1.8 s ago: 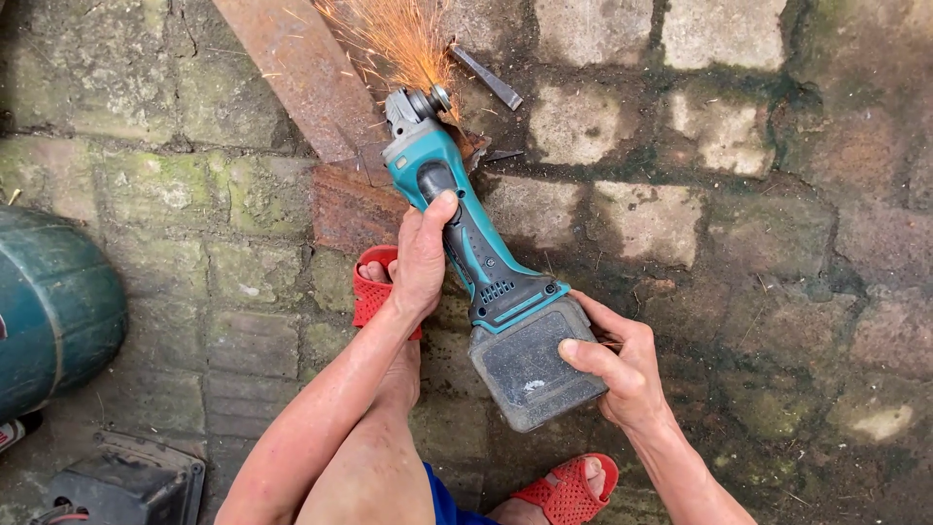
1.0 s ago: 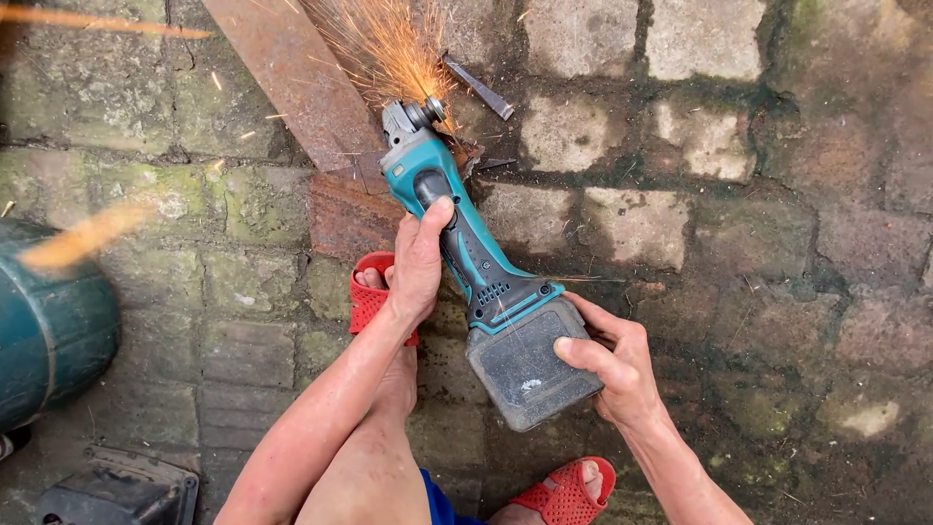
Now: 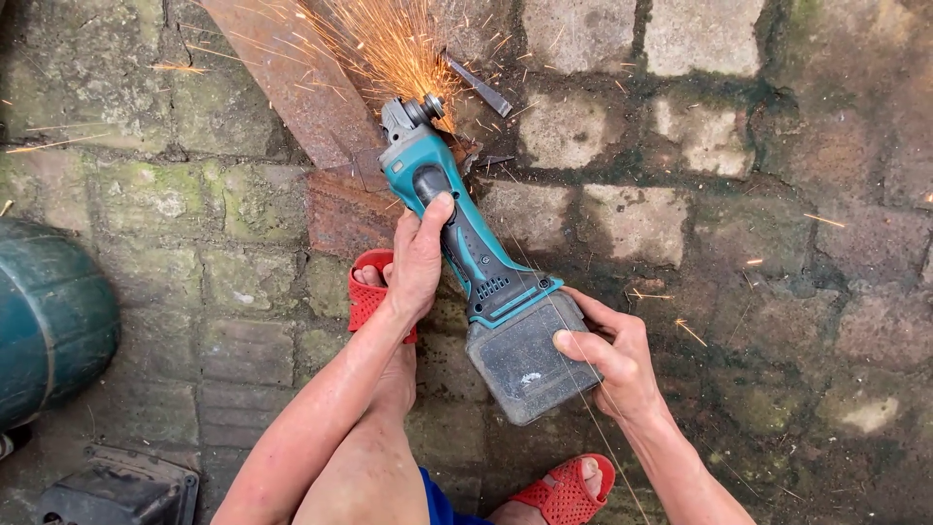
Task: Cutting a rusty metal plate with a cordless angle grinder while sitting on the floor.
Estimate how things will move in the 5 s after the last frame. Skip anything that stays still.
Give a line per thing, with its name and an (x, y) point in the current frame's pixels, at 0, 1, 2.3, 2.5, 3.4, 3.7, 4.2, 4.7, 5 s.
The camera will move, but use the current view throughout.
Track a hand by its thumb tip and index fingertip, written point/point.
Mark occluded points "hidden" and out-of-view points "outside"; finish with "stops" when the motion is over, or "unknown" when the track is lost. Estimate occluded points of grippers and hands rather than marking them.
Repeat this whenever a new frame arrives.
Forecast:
teal cordless angle grinder: (472, 258) (472, 256) (460, 255) (492, 272) (678, 263) (648, 247) (525, 263) (428, 241) (370, 201)
rusty angular metal plate: (376, 204) (376, 204) (376, 204) (376, 204) (403, 190) (410, 191) (424, 193) (447, 184) (447, 184)
left hand: (442, 202)/(452, 211) (440, 199)/(451, 206) (444, 209)/(453, 203) (489, 256)/(504, 237) (379, 192)/(329, 149) (393, 194)/(343, 197) (390, 198)/(376, 231) (412, 237)/(437, 227) (366, 189)/(390, 196)
right hand: (557, 348)/(554, 291) (557, 344)/(552, 288) (539, 371)/(542, 296) (544, 406)/(541, 310) (659, 432)/(660, 350) (642, 424)/(642, 337) (579, 424)/(564, 339) (499, 394)/(488, 310) (428, 336)/(427, 279)

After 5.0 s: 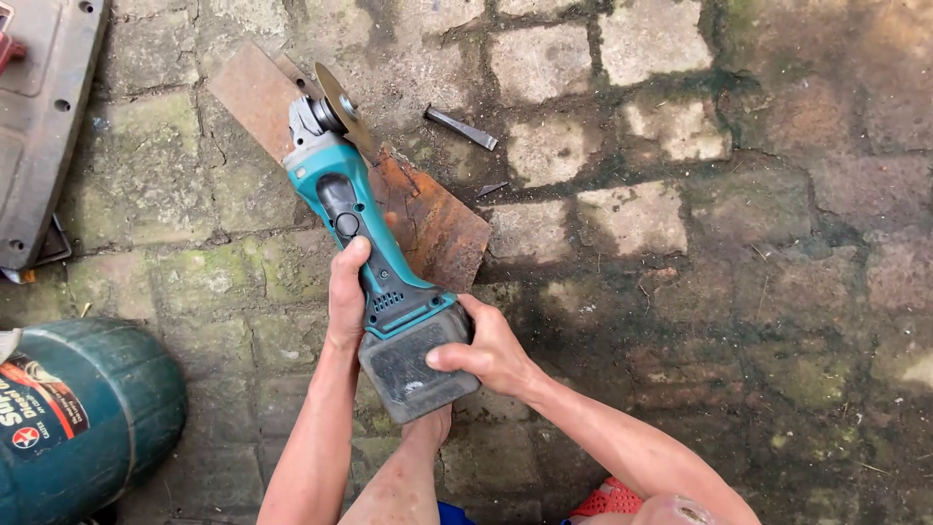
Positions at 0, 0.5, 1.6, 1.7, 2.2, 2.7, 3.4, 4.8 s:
left hand: (363, 241)/(385, 245) (360, 239)/(381, 230) (360, 222)/(374, 244) (361, 222)/(375, 243) (361, 223)/(373, 243) (362, 226)/(372, 246) (361, 224)/(375, 246) (370, 254)/(400, 233)
right hand: (431, 361)/(430, 314) (420, 345)/(423, 313) (425, 321)/(429, 305) (426, 322)/(430, 305) (424, 321)/(430, 305) (426, 321)/(431, 305) (424, 320)/(429, 305) (454, 365)/(439, 303)

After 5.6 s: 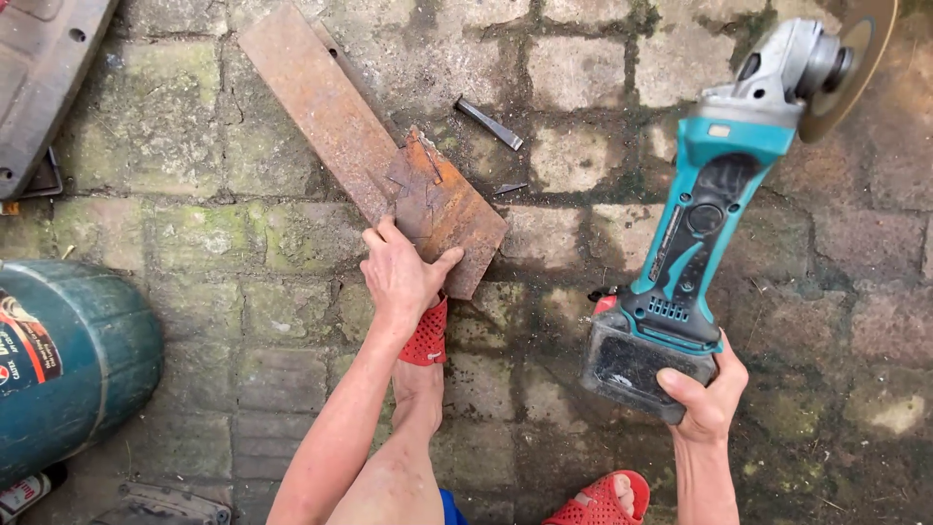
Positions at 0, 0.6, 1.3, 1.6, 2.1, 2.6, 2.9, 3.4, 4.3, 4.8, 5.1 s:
teal cordless angle grinder: (697, 233) (659, 243) (634, 249) (588, 257) (556, 265) (492, 266) (426, 262) (417, 263) (434, 263) stops
left hand: (457, 251)/(393, 225) (485, 265)/(410, 225) (424, 259)/(424, 203) (399, 234)/(386, 197) (388, 232)/(349, 203) (443, 275)/(444, 231) (421, 243)/(429, 253) (415, 238)/(420, 251) (427, 231)/(424, 244) stops
right hand: (670, 377)/(687, 319) (652, 388)/(665, 323) (639, 395)/(647, 331) (620, 403)/(621, 331) (595, 405)/(596, 337) (551, 395)/(541, 331) (482, 376)/(483, 329) (467, 379)/(478, 310) (479, 351)/(483, 317) stops

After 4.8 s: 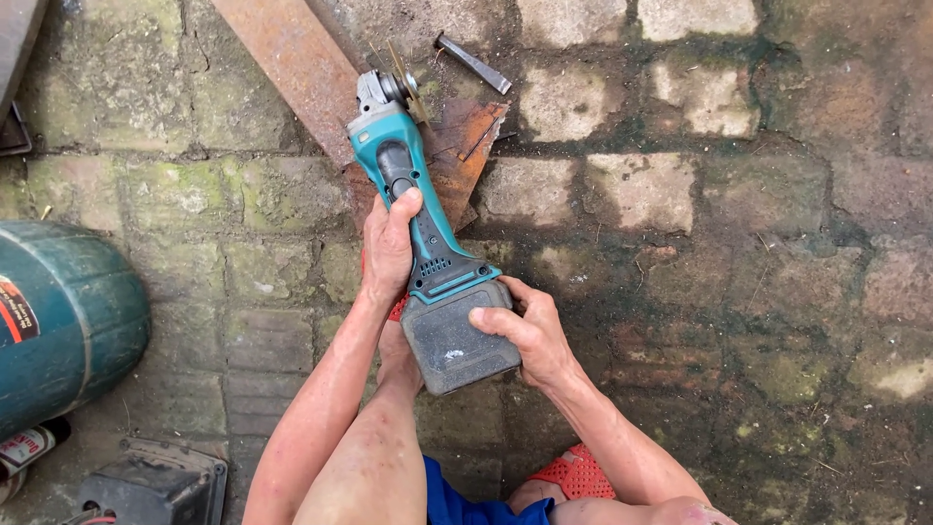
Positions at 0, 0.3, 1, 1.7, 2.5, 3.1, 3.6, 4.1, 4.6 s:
left hand: (416, 191)/(413, 204) (419, 189)/(415, 204) (428, 187)/(422, 200) (431, 187)/(423, 201) (431, 186)/(421, 196) (431, 187)/(425, 198) (437, 193)/(434, 203) stops
right hand: (467, 324)/(472, 288) (468, 321)/(472, 285) (474, 314)/(476, 290) (481, 313)/(482, 288) (488, 309)/(487, 285) (490, 308)/(489, 290) (492, 309)/(490, 295) stops

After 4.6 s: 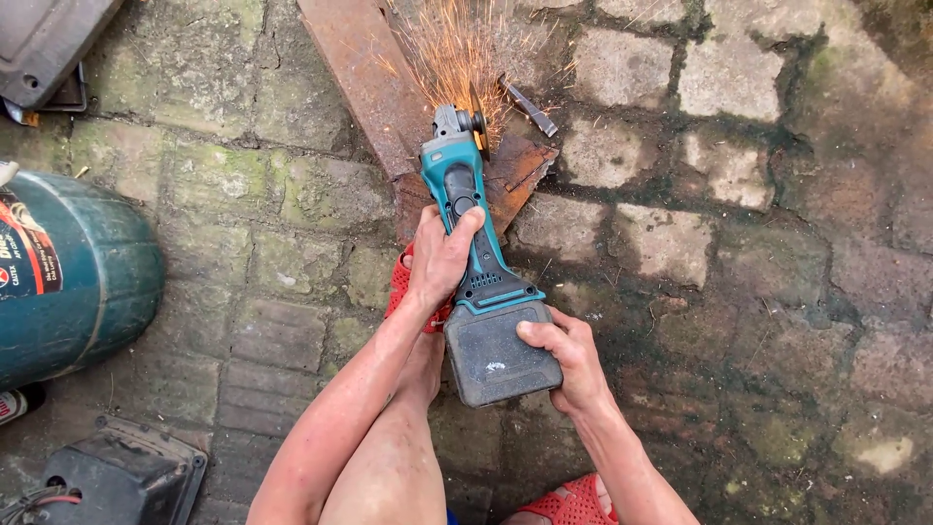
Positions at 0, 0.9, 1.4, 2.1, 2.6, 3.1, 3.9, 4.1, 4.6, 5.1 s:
teal cordless angle grinder: (472, 249) (470, 248) (497, 243) (646, 298) (689, 263) (631, 253) (574, 243) (552, 241) (462, 242) (429, 220)
rusty angular metal plate: (491, 187) (491, 187) (491, 187) (491, 187) (464, 202) (471, 195) (470, 190) (467, 183) (487, 185) (487, 185)
left hand: (484, 213)/(474, 223) (482, 212)/(473, 222) (516, 225)/(519, 216) (664, 309)/(656, 279) (439, 215)/(403, 197) (436, 216)/(408, 222) (439, 216)/(413, 236) (443, 212)/(418, 231) (474, 245)/(492, 236) (439, 203)/(448, 191)
right hand: (523, 329)/(519, 319) (516, 331)/(512, 310) (527, 373)/(538, 300) (627, 425)/(641, 360) (665, 402)/(690, 342) (630, 394)/(645, 326) (585, 382)/(603, 313) (574, 380)/(590, 311) (504, 372)/(509, 307) (457, 329)/(472, 275)

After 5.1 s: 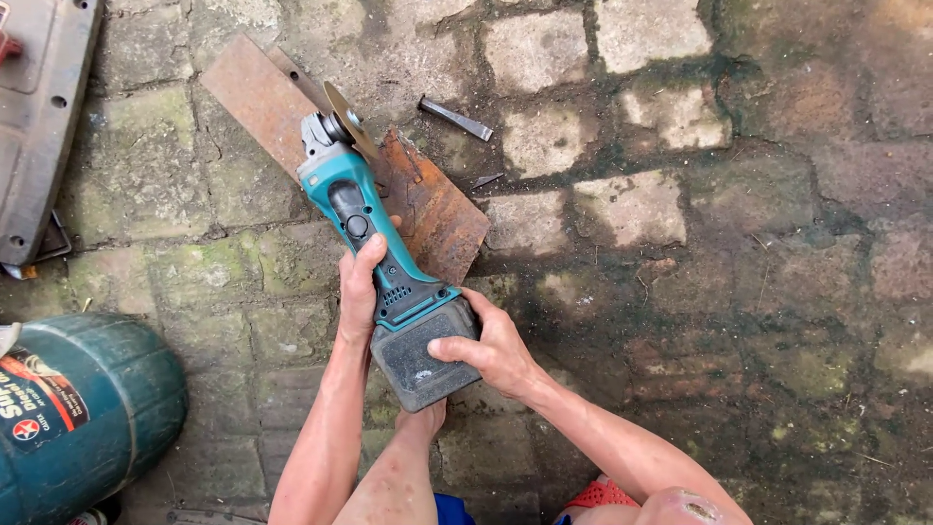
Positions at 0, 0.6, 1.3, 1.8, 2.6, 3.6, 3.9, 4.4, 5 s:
teal cordless angle grinder: (378, 258) (379, 249) (383, 246) (381, 245) (382, 242) stops
left hand: (382, 240)/(394, 225) (382, 228)/(390, 253) (387, 221)/(393, 252) (387, 221)/(394, 249) (392, 218)/(400, 246) (395, 215)/(403, 242) (393, 214)/(404, 239) (398, 215)/(409, 239) (399, 216)/(412, 239)
right hand: (423, 356)/(440, 297) (423, 337)/(434, 293) (423, 329)/(434, 291) (424, 324)/(435, 296) (426, 316)/(436, 300) (426, 317)/(437, 300) (430, 314)/(440, 298) (434, 311)/(445, 296) (439, 309)/(449, 300)

